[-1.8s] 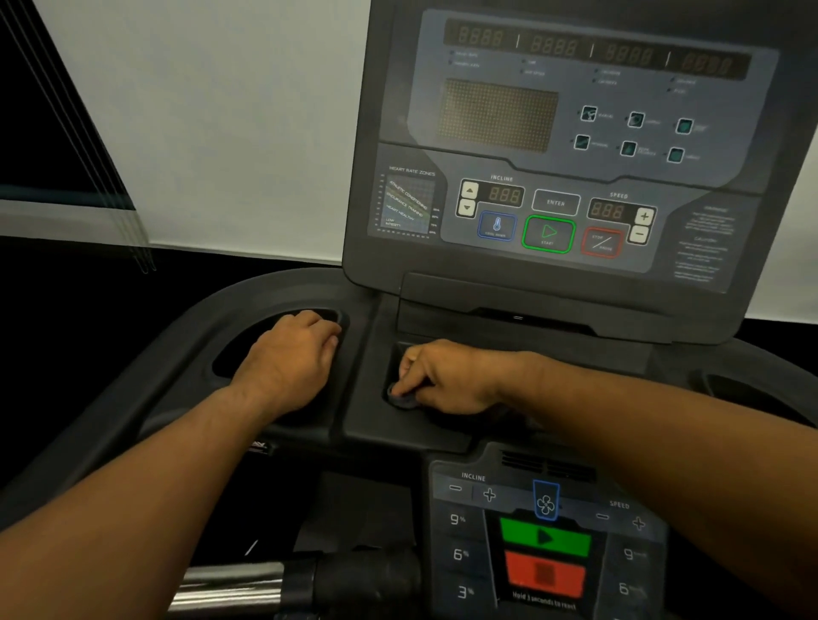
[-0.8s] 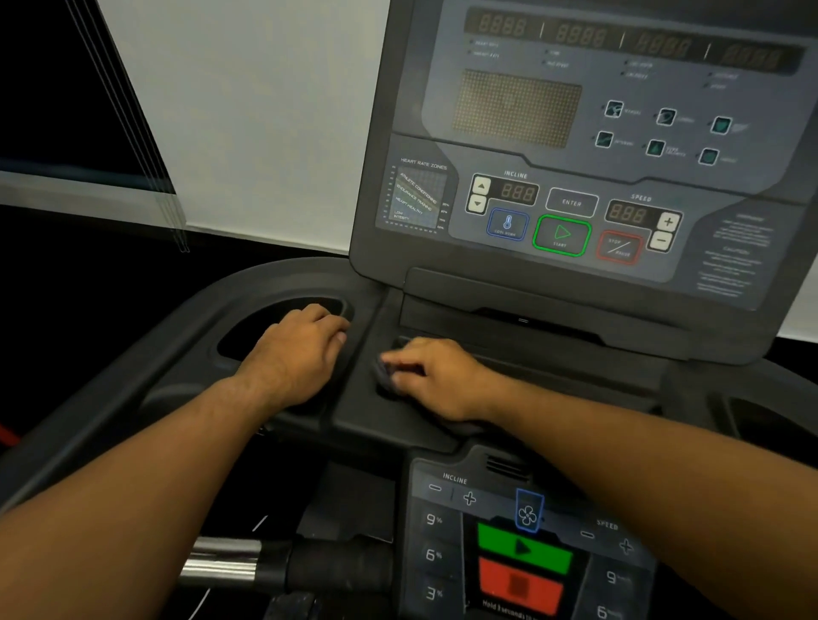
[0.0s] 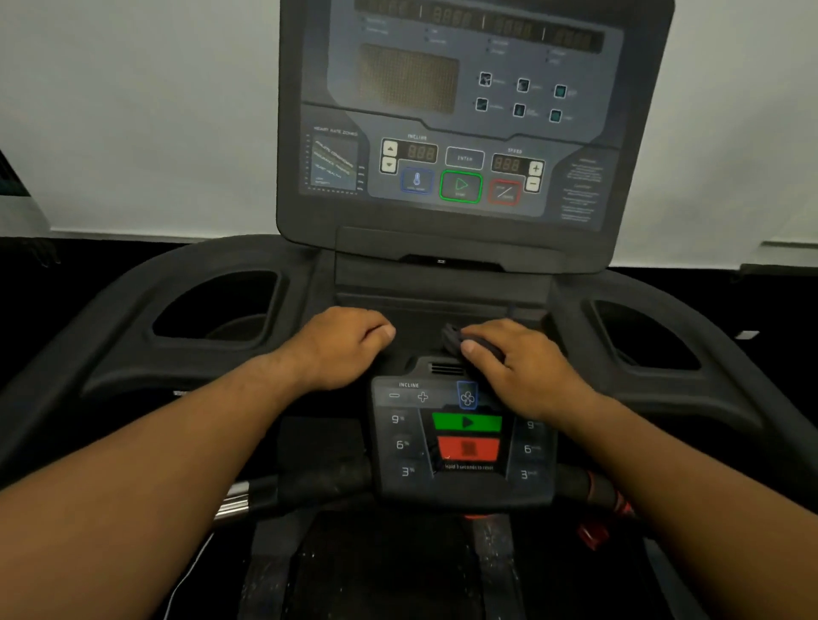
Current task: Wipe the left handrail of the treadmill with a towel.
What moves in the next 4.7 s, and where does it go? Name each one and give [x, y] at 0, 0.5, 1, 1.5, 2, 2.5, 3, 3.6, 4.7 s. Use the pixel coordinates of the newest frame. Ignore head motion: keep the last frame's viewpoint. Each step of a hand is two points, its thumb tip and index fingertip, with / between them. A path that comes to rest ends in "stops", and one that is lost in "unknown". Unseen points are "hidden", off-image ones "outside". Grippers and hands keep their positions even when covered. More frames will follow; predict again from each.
dark gray towel: [460, 341] [510, 387] [496, 378] [487, 367] [489, 424] [439, 448] [448, 415] [395, 375] [337, 432]
left hand: [390, 328]/[388, 339] [415, 358]/[397, 385] [422, 354]/[420, 379] [410, 349]/[407, 372] [393, 339]/[410, 365] [380, 335]/[405, 364] [383, 346]/[406, 370] [298, 346]/[329, 362] [182, 482]/[217, 448]
right hand: [465, 345]/[457, 332] [493, 453]/[481, 410] [464, 411]/[450, 366] [489, 395]/[467, 353] [486, 477]/[460, 440] [410, 518]/[390, 474] [392, 457]/[382, 410] [345, 421]/[348, 405] [255, 483]/[282, 468]

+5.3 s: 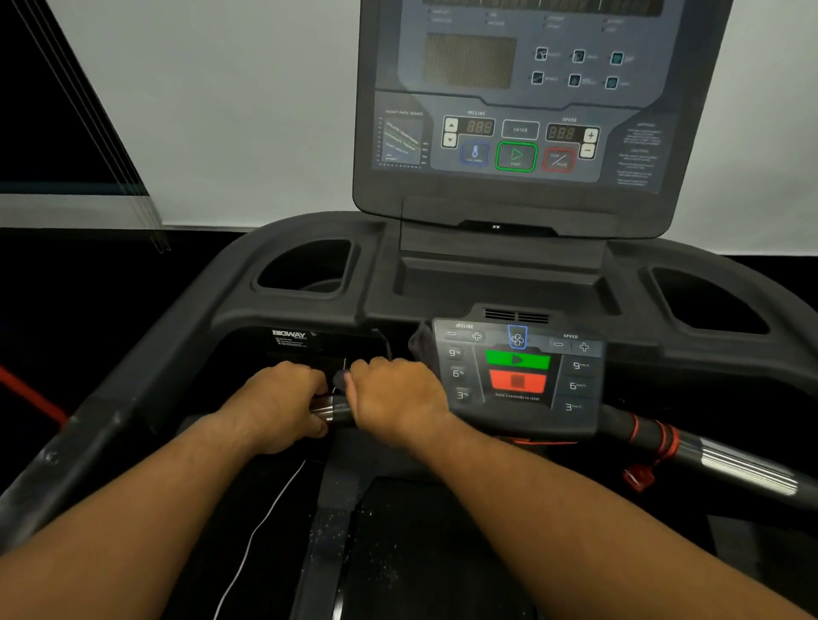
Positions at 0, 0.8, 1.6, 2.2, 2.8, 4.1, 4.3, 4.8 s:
dark gray towel: [406, 353] [425, 351] [320, 404] [292, 405] [266, 410] [88, 391] [24, 416] [33, 440]
left hand: [325, 429]/[318, 407] [326, 423]/[324, 390] [176, 360]/[189, 336] [97, 330]/[118, 368] [90, 343]/[94, 388] outside/[30, 349] outside outside
right hand: [347, 373]/[363, 374] [345, 364]/[363, 381] [212, 408]/[238, 400] [178, 403]/[210, 408] [190, 449]/[189, 392] [47, 406]/[63, 394] outside/[28, 443] [19, 466]/[18, 419]

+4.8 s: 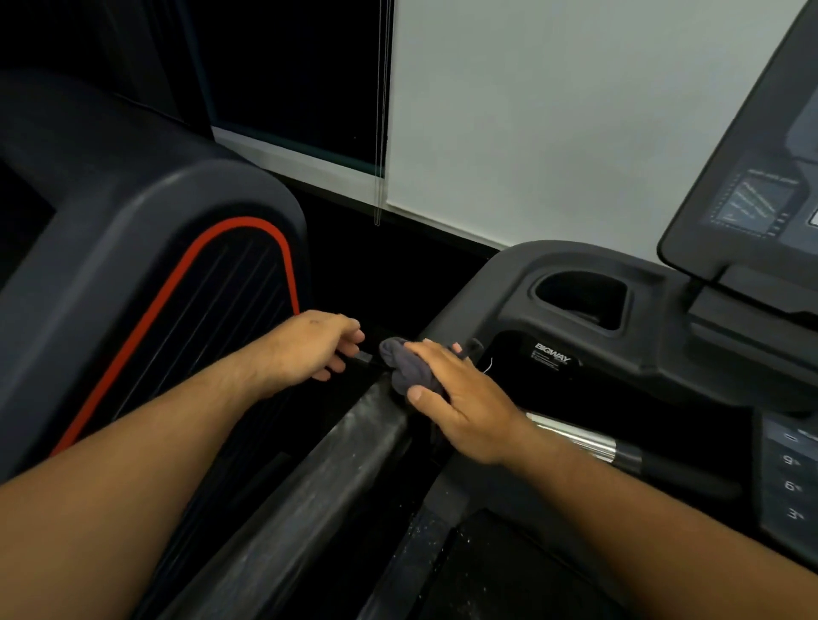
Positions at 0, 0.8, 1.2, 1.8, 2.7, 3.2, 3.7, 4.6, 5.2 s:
dark gray towel: [412, 368] [406, 364] [355, 338] [383, 399] [319, 430] [311, 449] [283, 468] outside outside
left hand: [355, 321]/[368, 341] [354, 315]/[362, 337] [313, 311]/[331, 325] [317, 322]/[333, 346] [296, 322]/[314, 353] [296, 334]/[315, 365] [230, 398]/[260, 422] [129, 447]/[170, 477] [80, 470]/[128, 506]
right hand: [408, 386]/[398, 345] [404, 384]/[388, 364] [329, 368]/[348, 382] [366, 368]/[362, 383] [326, 431]/[303, 426] [332, 449]/[297, 442] [286, 501]/[252, 491] [153, 614]/[114, 607] outside

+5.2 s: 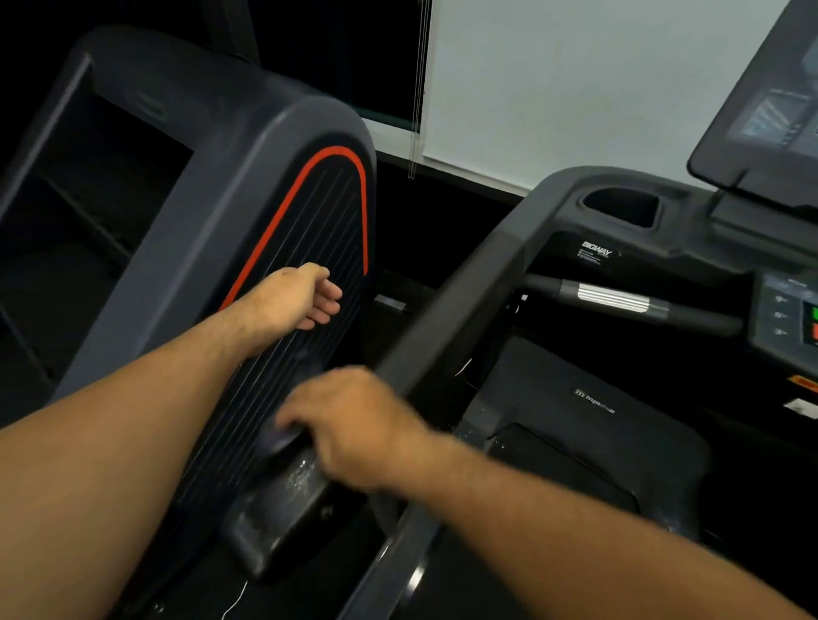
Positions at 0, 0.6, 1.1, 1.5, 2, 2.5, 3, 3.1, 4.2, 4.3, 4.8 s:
dark gray towel: [291, 435] [256, 476] [266, 470] [299, 485] [377, 364] [304, 439] [560, 348] [629, 367] outside outside outside
left hand: [323, 268]/[344, 299] [302, 281]/[328, 310] [309, 307]/[333, 336] [299, 318]/[327, 348] [301, 308]/[333, 330] [354, 281]/[382, 302] [539, 267]/[557, 279] [595, 279]/[616, 289] outside outside outside
right hand: [311, 434]/[280, 427] [271, 528]/[232, 516] [289, 511]/[260, 486] [282, 468]/[272, 458] [397, 366]/[362, 361] [332, 473]/[294, 462] [578, 327]/[566, 295] [645, 315]/[640, 284] outside outside outside

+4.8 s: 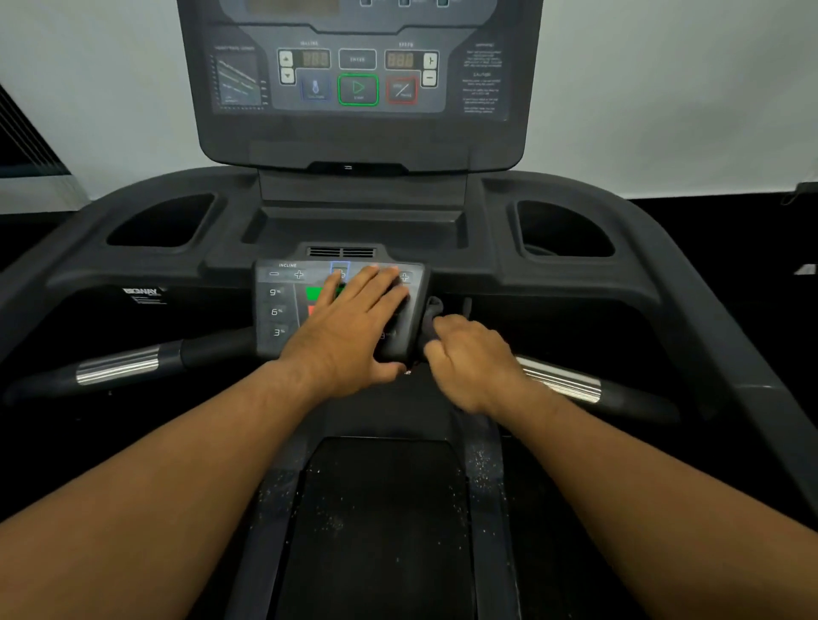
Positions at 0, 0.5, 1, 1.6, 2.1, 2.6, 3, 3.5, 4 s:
dark gray towel: [435, 320] [444, 349] [441, 343] [476, 338] [509, 443] [718, 619] outside outside outside
left hand: [408, 367]/[405, 279] [408, 372]/[407, 252] [409, 366]/[411, 249] [472, 386]/[472, 374] [462, 432]/[458, 412] [597, 495]/[561, 533] outside outside outside
right hand: [430, 339]/[434, 344] [409, 363]/[430, 325] [441, 359]/[431, 323] [475, 305]/[484, 297] [559, 382]/[556, 423] outside outside outside outside

